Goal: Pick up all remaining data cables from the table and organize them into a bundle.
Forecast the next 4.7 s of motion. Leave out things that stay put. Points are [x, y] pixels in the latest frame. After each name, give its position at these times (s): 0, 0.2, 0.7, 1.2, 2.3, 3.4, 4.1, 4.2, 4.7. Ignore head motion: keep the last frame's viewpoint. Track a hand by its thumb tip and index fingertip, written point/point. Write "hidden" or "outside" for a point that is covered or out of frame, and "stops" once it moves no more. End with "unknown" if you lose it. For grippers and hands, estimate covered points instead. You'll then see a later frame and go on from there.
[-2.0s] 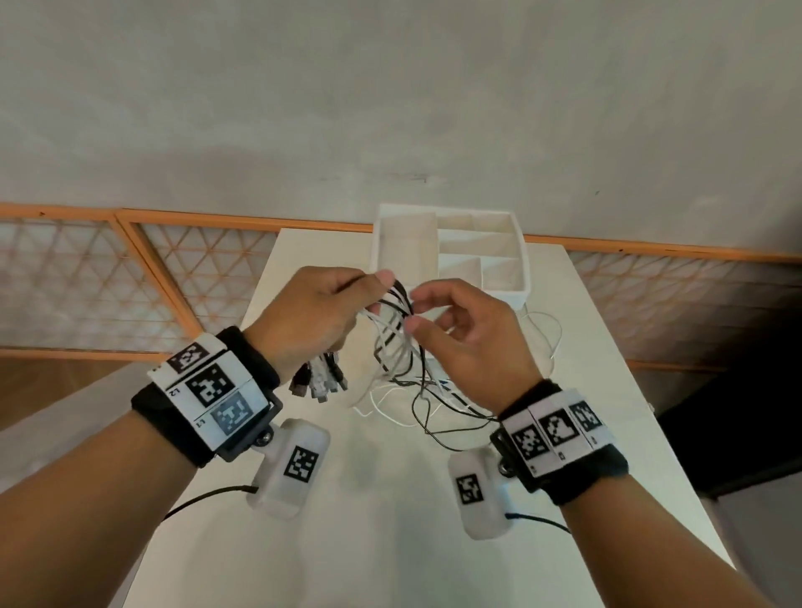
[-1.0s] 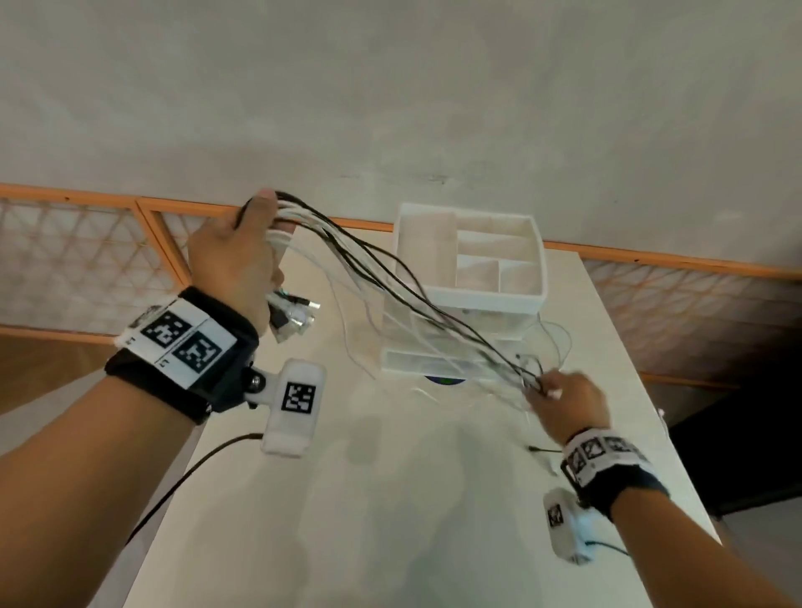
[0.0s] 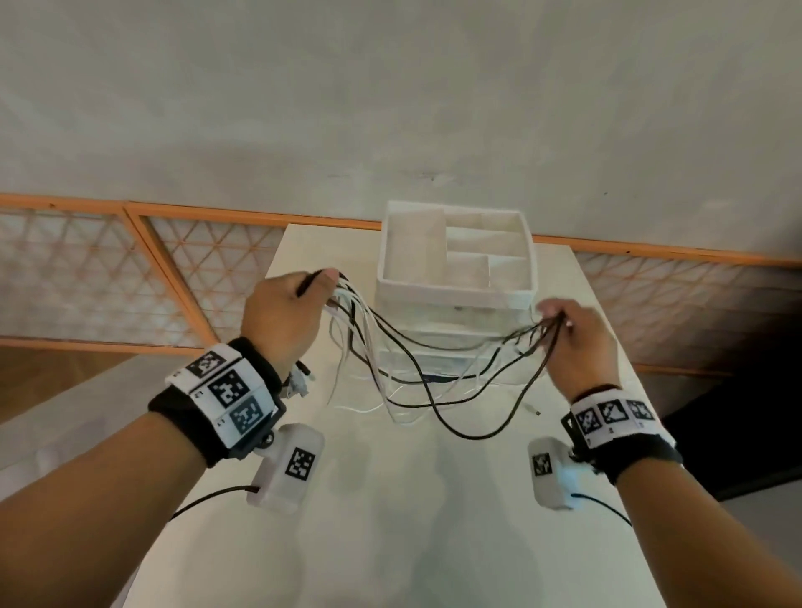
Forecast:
bundle of black and white data cables: [420, 370] [428, 374] [425, 412] [413, 411] [371, 311] [422, 342] [416, 318] [406, 329] [401, 328]
left hand: [331, 263]/[336, 296] [325, 281]/[323, 323] [452, 378]/[437, 380] [346, 357]/[325, 370] [326, 190]/[314, 245] [337, 293]/[314, 336] [311, 236]/[316, 282] [318, 253]/[316, 296] [382, 289]/[377, 335]
right hand: [553, 314]/[535, 306] [551, 299]/[533, 291] [456, 318]/[442, 333] [603, 301]/[588, 299] [561, 359]/[568, 306] [502, 383]/[526, 314] [523, 370]/[548, 357] [505, 396]/[532, 362] [396, 334]/[380, 308]

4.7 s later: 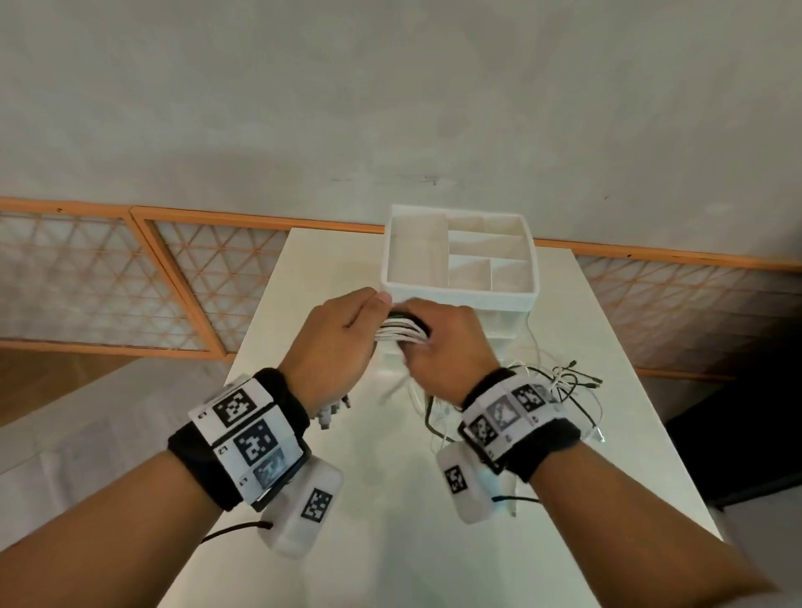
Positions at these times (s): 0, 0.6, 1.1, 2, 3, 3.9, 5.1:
bundle of black and white data cables: [403, 328] [424, 334] [418, 329] [412, 328] [412, 329] [430, 317] [414, 232]
left hand: [385, 291]/[380, 336] [362, 328]/[347, 365] [359, 307]/[341, 351] [330, 235]/[327, 272] [322, 229]/[323, 265] [352, 359]/[367, 414] [351, 168]/[336, 229]
right hand: [398, 335]/[382, 309] [442, 345]/[464, 327] [456, 354]/[482, 360] [472, 399]/[475, 362] [491, 437]/[512, 365] [471, 269]/[495, 320] [570, 322]/[567, 333]

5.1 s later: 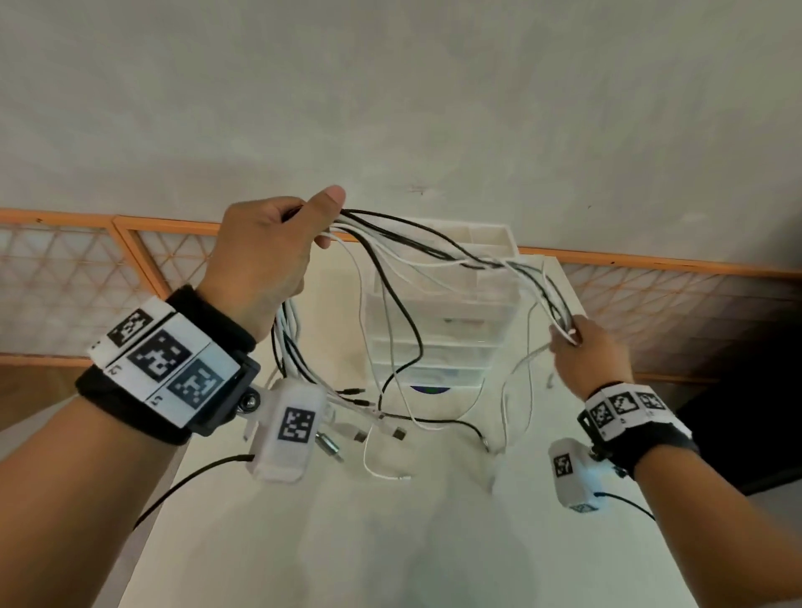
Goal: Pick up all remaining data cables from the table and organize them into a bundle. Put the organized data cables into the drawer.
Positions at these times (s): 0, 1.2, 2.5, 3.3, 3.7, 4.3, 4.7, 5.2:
bundle of black and white data cables: [401, 244] [398, 299] [414, 326] [471, 355] [501, 256] [476, 414] [450, 432] [401, 456]
left hand: [337, 184]/[322, 245] [342, 224]/[333, 274] [363, 260]/[354, 309] [403, 375]/[380, 428] [389, 291]/[395, 327] [398, 374]/[403, 384] [429, 424]/[435, 430] [385, 453]/[386, 474]
right hand: [556, 332]/[553, 342] [451, 365]/[461, 389] [537, 404]/[536, 354] [529, 310]/[543, 338] [598, 170]/[591, 203] [533, 442]/[518, 413] [427, 462]/[412, 406] [379, 463]/[367, 433]

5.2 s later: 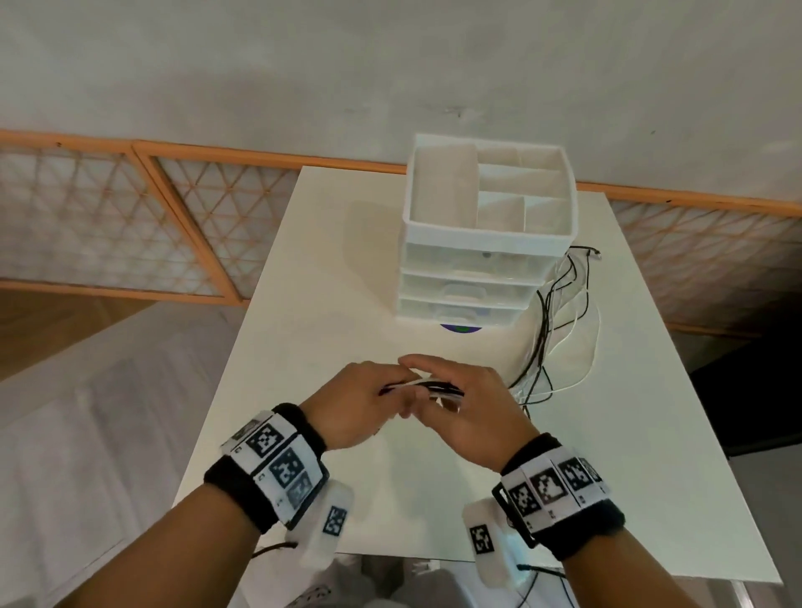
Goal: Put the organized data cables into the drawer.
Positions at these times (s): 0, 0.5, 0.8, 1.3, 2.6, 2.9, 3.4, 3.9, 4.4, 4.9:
bundle of black and white data cables: [436, 390] [410, 375] [419, 376] [433, 379] [453, 316] [452, 265] [417, 321] [435, 320] [405, 300] [427, 339]
left hand: [420, 386]/[420, 407] [380, 326]/[410, 357] [389, 342]/[413, 364] [428, 333]/[416, 361] [408, 256]/[395, 314] [443, 263]/[425, 302] [446, 287]/[435, 322] [473, 334]/[460, 349] [443, 257]/[437, 307] [467, 335]/[423, 362]
right hand: [414, 395]/[401, 365] [419, 379]/[411, 359] [408, 378]/[410, 363] [402, 378]/[424, 372] [495, 346]/[475, 372] [492, 307]/[469, 307] [477, 313]/[464, 293] [463, 291]/[423, 275] [410, 366]/[411, 281] [477, 343]/[505, 359]

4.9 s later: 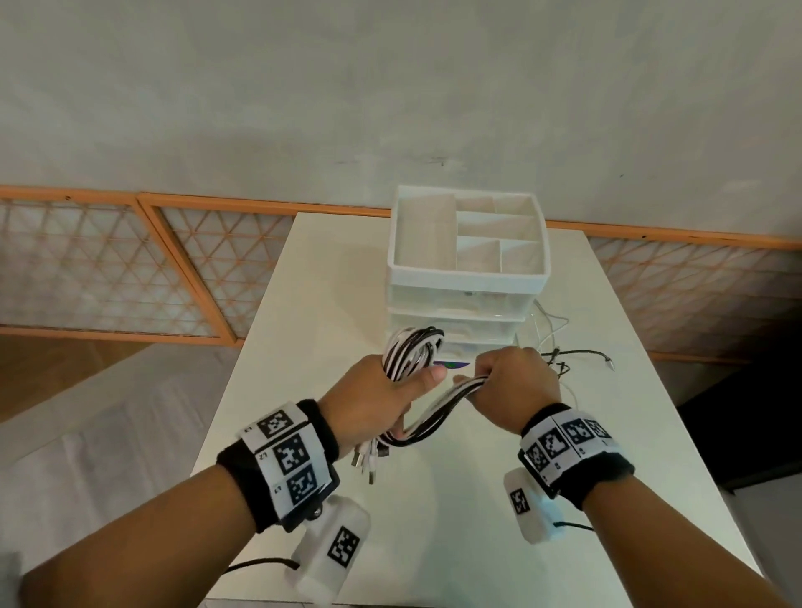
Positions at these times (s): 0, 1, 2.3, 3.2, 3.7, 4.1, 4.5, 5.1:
bundle of black and white data cables: [411, 376] [400, 330] [384, 318] [375, 298] [388, 306] [390, 329] [399, 332] [389, 320]
left hand: [447, 372]/[405, 400] [408, 328]/[410, 352] [414, 294]/[416, 324] [389, 285]/[397, 288] [414, 279]/[424, 307] [412, 285]/[426, 307] [427, 294]/[431, 327] [420, 287]/[418, 321]
right hand: [460, 379]/[487, 394] [454, 342]/[438, 318] [396, 383]/[416, 351] [409, 398]/[425, 388] [427, 366]/[423, 373] [436, 344]/[424, 354] [450, 322]/[433, 326] [463, 292]/[461, 315]

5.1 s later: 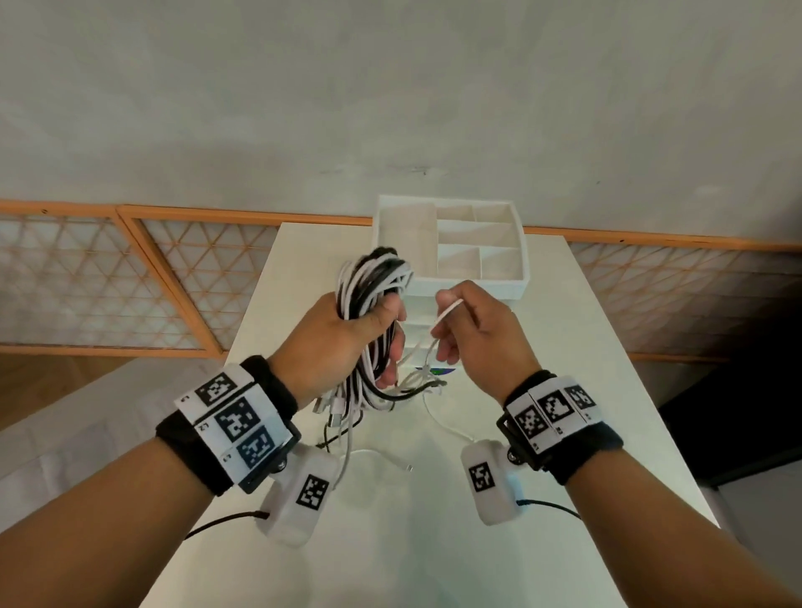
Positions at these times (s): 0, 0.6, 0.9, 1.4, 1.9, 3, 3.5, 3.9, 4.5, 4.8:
bundle of black and white data cables: [370, 328] [375, 352] [372, 351] [356, 332] [340, 288] [324, 334] [330, 269] [354, 278] [397, 344] [426, 361]
left hand: [398, 295]/[398, 328] [402, 318]/[400, 356] [398, 322]/[406, 333] [377, 299]/[386, 317] [356, 243]/[376, 279] [351, 310]/[355, 324] [346, 224]/[366, 236] [369, 238]/[383, 236] [430, 341]/[417, 357] [454, 395]/[432, 378]
right hand: [442, 299]/[441, 322] [444, 279]/[434, 295] [425, 285]/[421, 267] [478, 253]/[496, 210] [461, 359]/[462, 369] [562, 247]/[540, 241] [457, 381]/[454, 310] [371, 362]/[368, 331] [430, 363]/[458, 386] [443, 352]/[451, 362]

